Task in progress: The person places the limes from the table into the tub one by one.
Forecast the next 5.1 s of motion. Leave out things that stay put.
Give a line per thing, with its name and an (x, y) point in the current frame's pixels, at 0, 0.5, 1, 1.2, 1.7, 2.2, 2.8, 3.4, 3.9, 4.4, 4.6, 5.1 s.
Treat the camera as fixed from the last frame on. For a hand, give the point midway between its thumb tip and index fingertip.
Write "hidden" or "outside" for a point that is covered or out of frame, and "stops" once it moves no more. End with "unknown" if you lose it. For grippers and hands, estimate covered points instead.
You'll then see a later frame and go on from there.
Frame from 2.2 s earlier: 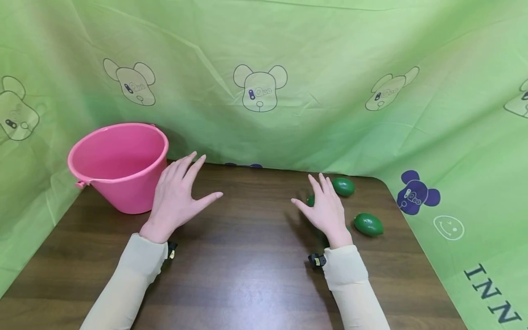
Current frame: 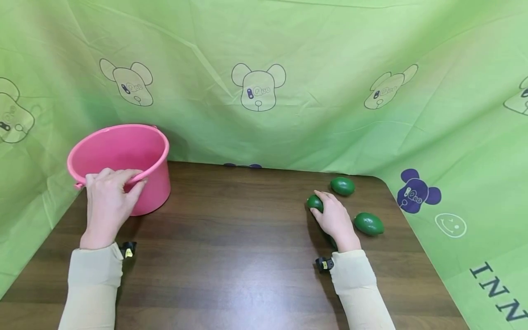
pink plastic bucket: (123, 167) (149, 166) (168, 169) (176, 171) (195, 175) (219, 185) (242, 197) (253, 207) (255, 218) stops
left hand: (160, 176) (180, 179) (197, 184) (204, 187) (219, 197) (237, 211) (255, 230) (263, 241) (251, 257) (248, 222) (241, 214) (240, 213)

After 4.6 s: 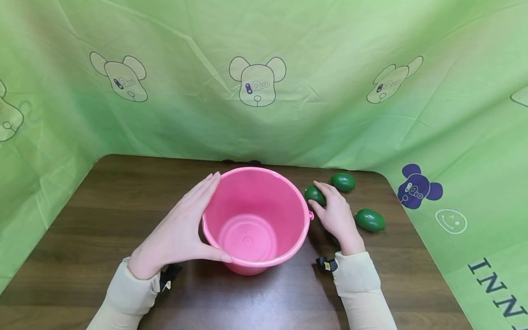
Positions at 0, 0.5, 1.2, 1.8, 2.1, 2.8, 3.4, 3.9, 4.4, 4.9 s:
green lime: (315, 195) (317, 192) (320, 186) (327, 183) (327, 181) (332, 179) (334, 178) (333, 180) stops
right hand: (327, 191) (328, 187) (330, 183) (338, 179) (337, 178) (343, 176) (346, 177) (344, 180) stops

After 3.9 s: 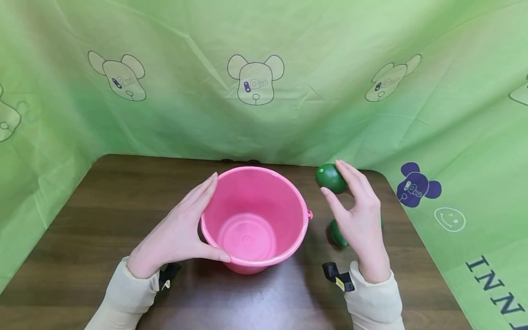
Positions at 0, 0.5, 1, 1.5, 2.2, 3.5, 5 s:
green lime: (331, 178) (330, 178) (329, 179) (323, 180) (317, 178) (295, 190) (268, 214)
right hand: (342, 178) (341, 178) (341, 179) (334, 180) (329, 181) (307, 192) (278, 217)

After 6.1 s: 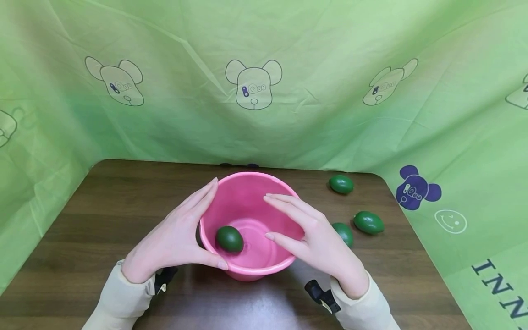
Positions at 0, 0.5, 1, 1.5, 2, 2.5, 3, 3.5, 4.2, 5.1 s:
right hand: (280, 220) (285, 215) (295, 208) (309, 202) (321, 196) (328, 193) (335, 191) (344, 188) (353, 187) (360, 191)

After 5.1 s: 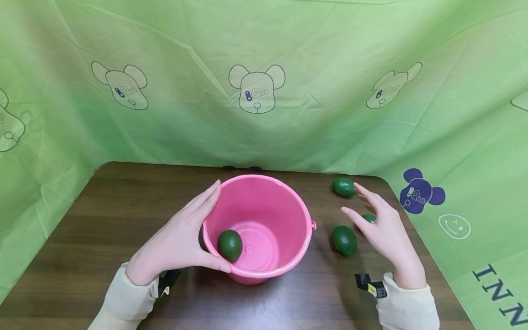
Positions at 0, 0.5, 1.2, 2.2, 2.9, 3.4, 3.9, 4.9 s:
green lime: (344, 240) (344, 240) (344, 240) (344, 239) (344, 236) (344, 234) (343, 228) (342, 220)
right hand: (362, 196) (361, 206) (349, 226) (348, 231) unknown

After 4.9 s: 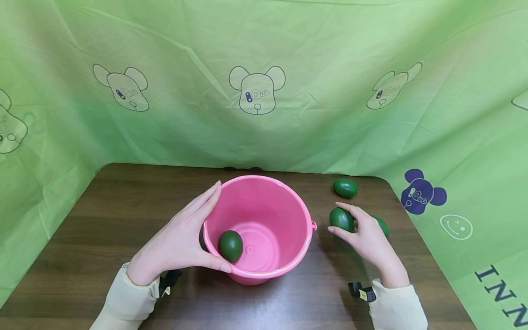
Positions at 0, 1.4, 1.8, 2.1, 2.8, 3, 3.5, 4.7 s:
green lime: (342, 221) (336, 213) (334, 211) (334, 209) (333, 205) (333, 205) (333, 202) (334, 198)
right hand: (346, 214) (342, 206) (340, 204) (339, 204) (339, 200) (339, 200) (340, 198) (340, 195)

